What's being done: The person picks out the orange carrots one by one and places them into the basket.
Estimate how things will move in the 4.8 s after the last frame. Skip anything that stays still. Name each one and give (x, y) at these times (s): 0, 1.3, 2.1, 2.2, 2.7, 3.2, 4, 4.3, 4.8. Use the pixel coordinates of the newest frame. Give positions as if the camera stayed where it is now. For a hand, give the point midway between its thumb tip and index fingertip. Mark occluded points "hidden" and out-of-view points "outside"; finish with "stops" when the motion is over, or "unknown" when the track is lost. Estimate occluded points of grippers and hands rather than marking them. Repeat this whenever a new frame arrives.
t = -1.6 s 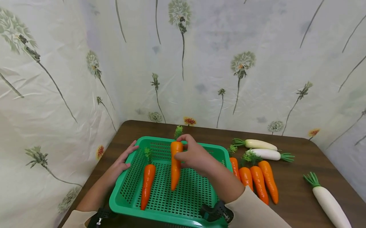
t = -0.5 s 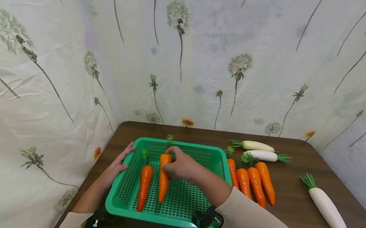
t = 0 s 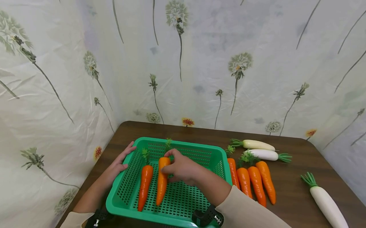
orange carrot with green top: (162, 179) (155, 187) stops
right hand: (170, 162) (171, 166) (173, 162) (174, 162) (185, 163) (202, 161) (228, 158) (235, 158) (245, 159)

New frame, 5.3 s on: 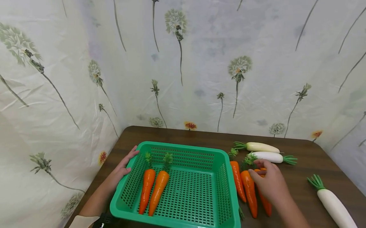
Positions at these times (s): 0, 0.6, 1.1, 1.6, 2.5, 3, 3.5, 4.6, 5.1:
right hand: (255, 164) (267, 168) (271, 170) (272, 172) (275, 173) (276, 171) (277, 171) (276, 167) (273, 167)

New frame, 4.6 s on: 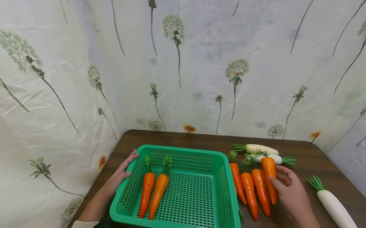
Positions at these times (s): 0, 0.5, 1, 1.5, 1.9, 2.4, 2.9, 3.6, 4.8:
orange carrot with green top: (271, 179) (268, 178) (258, 179) (248, 181) (246, 179) (242, 176) (237, 171) (225, 169) (208, 164)
right hand: (275, 168) (272, 168) (265, 169) (256, 169) (254, 166) (252, 162) (246, 156) (235, 155) (217, 151)

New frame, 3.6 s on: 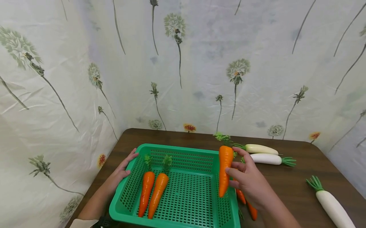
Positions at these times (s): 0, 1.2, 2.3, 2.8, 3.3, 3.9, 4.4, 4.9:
orange carrot with green top: (225, 169) (208, 164) (186, 171) (186, 175) (183, 180) (180, 186) (179, 187) (172, 190)
right hand: (235, 155) (217, 151) (195, 156) (194, 160) (188, 166) (186, 171) stops

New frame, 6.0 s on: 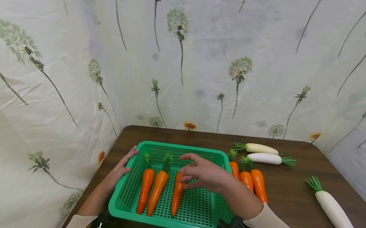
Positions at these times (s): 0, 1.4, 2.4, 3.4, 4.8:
right hand: (187, 163) (239, 169) (258, 173) (262, 174) (263, 175)

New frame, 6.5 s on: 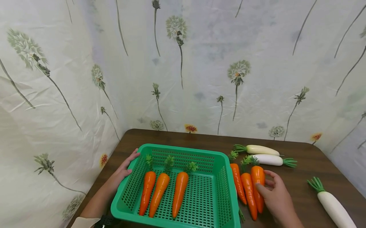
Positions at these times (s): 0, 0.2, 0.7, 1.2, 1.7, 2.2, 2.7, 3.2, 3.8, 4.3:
orange carrot with green top: (259, 187) (258, 187) (256, 186) (251, 186) (248, 185) (246, 183) (240, 185) (235, 185) (229, 184) (224, 180)
right hand: (264, 173) (263, 172) (261, 172) (256, 172) (254, 172) (252, 169) (246, 170) (242, 169) (236, 167) (231, 163)

